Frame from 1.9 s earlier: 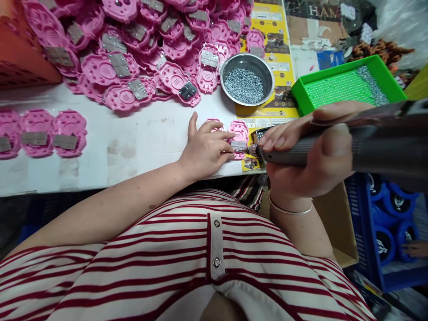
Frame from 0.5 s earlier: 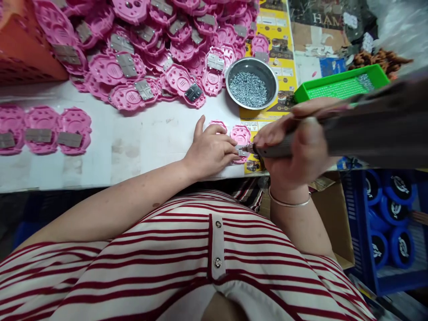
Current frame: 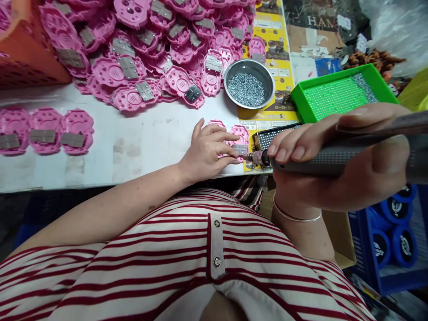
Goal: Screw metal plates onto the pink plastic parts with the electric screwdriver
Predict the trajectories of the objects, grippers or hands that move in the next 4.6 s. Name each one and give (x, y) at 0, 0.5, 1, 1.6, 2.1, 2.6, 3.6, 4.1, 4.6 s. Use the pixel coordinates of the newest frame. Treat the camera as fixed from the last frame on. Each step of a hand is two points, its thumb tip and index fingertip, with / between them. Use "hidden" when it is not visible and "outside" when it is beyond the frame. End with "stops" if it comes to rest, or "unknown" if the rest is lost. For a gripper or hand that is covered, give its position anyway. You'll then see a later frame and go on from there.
grey electric screwdriver: (351, 153) (351, 154) (337, 126) (326, 117) (323, 106) (326, 124) (360, 128) (377, 130) (425, 172)
pink plastic part with metal plate: (216, 128) (216, 128) hidden hidden hidden hidden hidden hidden (223, 140)
left hand: (239, 159)/(237, 158) (243, 165)/(236, 161) (242, 161)/(239, 146) (241, 160)/(239, 145) (240, 160)/(238, 147) (239, 150)/(240, 148) (239, 159)/(239, 147) (244, 160)/(242, 145) (226, 159)/(226, 144)

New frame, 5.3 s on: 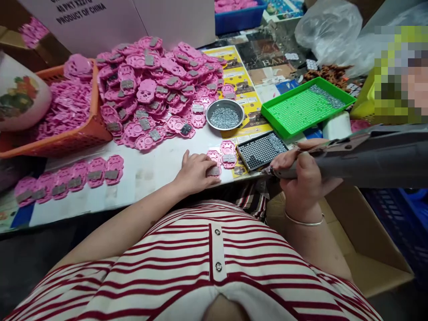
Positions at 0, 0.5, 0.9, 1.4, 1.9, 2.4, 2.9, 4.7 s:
grey electric screwdriver: (354, 160) (319, 135) (312, 132) (282, 145) (258, 147) (242, 137) (240, 134) (240, 127)
left hand: (218, 178)/(216, 167) (221, 177)/(217, 165) (221, 177)/(217, 166) (219, 177)/(215, 153) (216, 165)/(216, 164) (219, 166)/(218, 165) stops
right hand: (297, 154)/(299, 143) (274, 136)/(274, 128) (269, 135)/(273, 126) (285, 133)/(280, 127) (254, 139)/(247, 135) (234, 132)/(231, 130) (229, 134)/(227, 130) (223, 137)/(219, 129)

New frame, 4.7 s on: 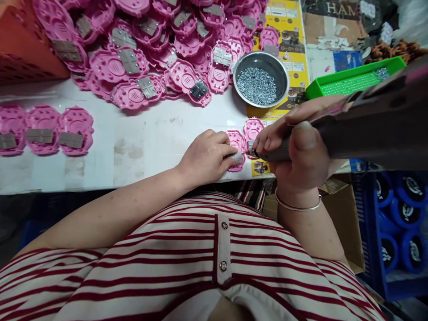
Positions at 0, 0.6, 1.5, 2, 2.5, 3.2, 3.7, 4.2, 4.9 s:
grey electric screwdriver: (348, 129) (411, 151) outside hidden hidden (358, 160) (352, 151) (387, 158) outside
left hand: (239, 158)/(235, 157) (239, 159)/(235, 156) (237, 161)/(235, 154) (244, 170)/(246, 167) (242, 175)/(238, 172) (239, 166)/(236, 151) stops

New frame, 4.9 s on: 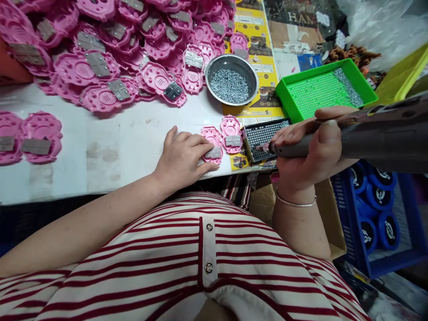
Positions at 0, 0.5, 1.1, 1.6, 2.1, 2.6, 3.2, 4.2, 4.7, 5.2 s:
grey electric screwdriver: (358, 140) (316, 167) (288, 144) (295, 135) (301, 128) (361, 141) (350, 151) (283, 134) (294, 136) (305, 139)
left hand: (218, 162)/(214, 148) (227, 165)/(229, 154) (216, 162)/(214, 146) (217, 162)/(214, 147) (217, 162)/(215, 147) (220, 168)/(215, 152) (224, 171)/(216, 147) (221, 163)/(217, 147) stops

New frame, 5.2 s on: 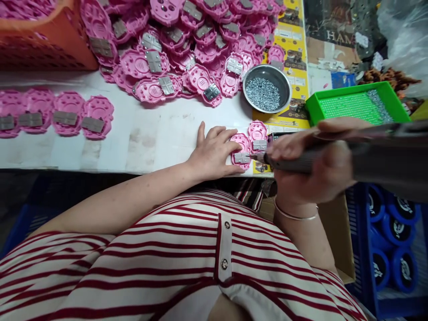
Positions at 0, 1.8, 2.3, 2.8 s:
grey electric screwdriver: (358, 156) hidden hidden (361, 204)
pink plastic part with metal plate: (97, 118) (87, 100) (101, 107) (180, 143)
pink plastic part with metal plate: (68, 114) (68, 114) (68, 114) (156, 129)
left hand: (243, 170)/(239, 152) (125, 106)/(118, 92) (123, 126)/(114, 104) (183, 163)/(185, 143)

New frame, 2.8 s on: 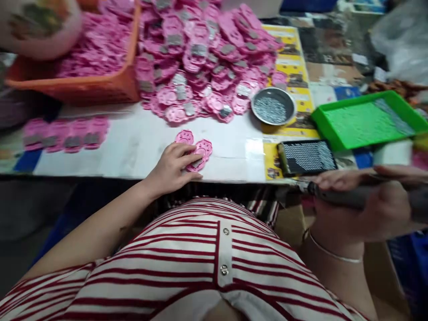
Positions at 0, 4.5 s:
pink plastic part with metal plate: (200, 155) (272, 157)
pink plastic part with metal plate: (183, 143) (252, 143)
left hand: (200, 173)/(203, 156) (268, 182)/(273, 177)

